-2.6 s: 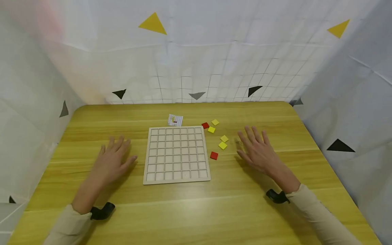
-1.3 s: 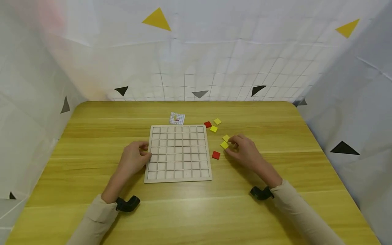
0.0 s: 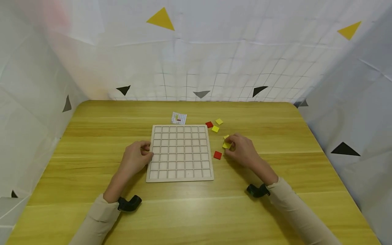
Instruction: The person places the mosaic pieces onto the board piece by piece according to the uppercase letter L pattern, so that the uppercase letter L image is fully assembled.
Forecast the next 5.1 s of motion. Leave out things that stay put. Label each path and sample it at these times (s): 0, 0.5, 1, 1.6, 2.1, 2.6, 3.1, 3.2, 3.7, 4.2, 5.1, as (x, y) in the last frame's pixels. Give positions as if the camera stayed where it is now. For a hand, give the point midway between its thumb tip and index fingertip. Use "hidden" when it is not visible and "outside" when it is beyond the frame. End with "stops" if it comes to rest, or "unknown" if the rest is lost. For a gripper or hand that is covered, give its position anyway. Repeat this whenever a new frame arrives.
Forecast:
yellow square mosaic tile: (226, 146) (224, 145) (214, 143) (201, 142) (190, 141) (183, 138) (176, 137) stops
right hand: (230, 147) (227, 146) (216, 144) (203, 143) (193, 141) (186, 139) (179, 138) (178, 137) stops

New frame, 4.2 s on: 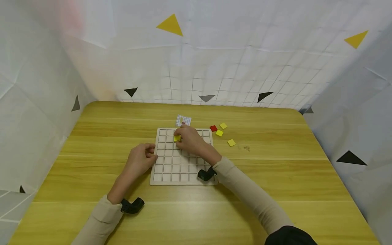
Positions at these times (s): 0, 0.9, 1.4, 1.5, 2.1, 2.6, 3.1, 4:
right hand: (180, 139) (180, 139) (180, 138) (180, 138) (181, 144) (199, 140) (216, 138) (235, 142)

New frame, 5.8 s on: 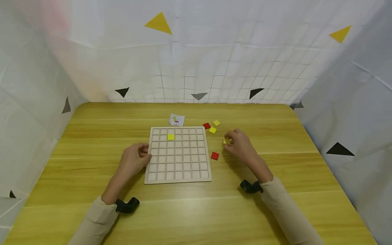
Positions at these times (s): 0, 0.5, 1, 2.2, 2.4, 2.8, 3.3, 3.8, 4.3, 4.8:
yellow square mosaic tile: (227, 142) (224, 142) (218, 142) (193, 142) (190, 142) (183, 143) (174, 144) (171, 145) stops
right hand: (229, 142) (226, 142) (218, 143) (196, 144) (192, 144) (185, 143) (176, 145) (173, 145) stops

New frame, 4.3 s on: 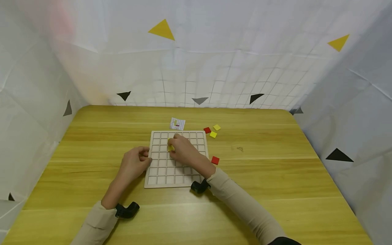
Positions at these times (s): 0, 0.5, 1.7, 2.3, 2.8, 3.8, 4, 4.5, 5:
right hand: (173, 150) (173, 149) (173, 149) (182, 148) (197, 143) (217, 136) stops

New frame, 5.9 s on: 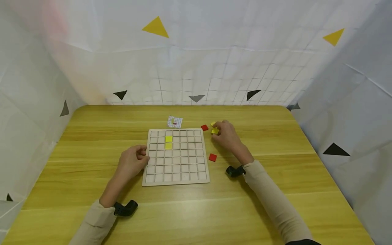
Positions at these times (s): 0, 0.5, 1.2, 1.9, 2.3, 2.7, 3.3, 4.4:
yellow square mosaic tile: (215, 131) (215, 133) (208, 137) (197, 141) (190, 145) (185, 147) (175, 151) (168, 153)
right hand: (217, 132) (217, 134) (210, 138) (199, 142) (192, 146) (187, 149) (177, 152) (170, 155)

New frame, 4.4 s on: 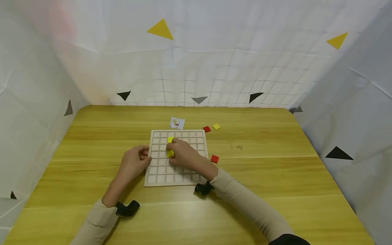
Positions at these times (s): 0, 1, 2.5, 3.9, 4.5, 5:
right hand: (172, 156) (174, 155) (201, 144) (222, 132) (221, 127) (219, 126)

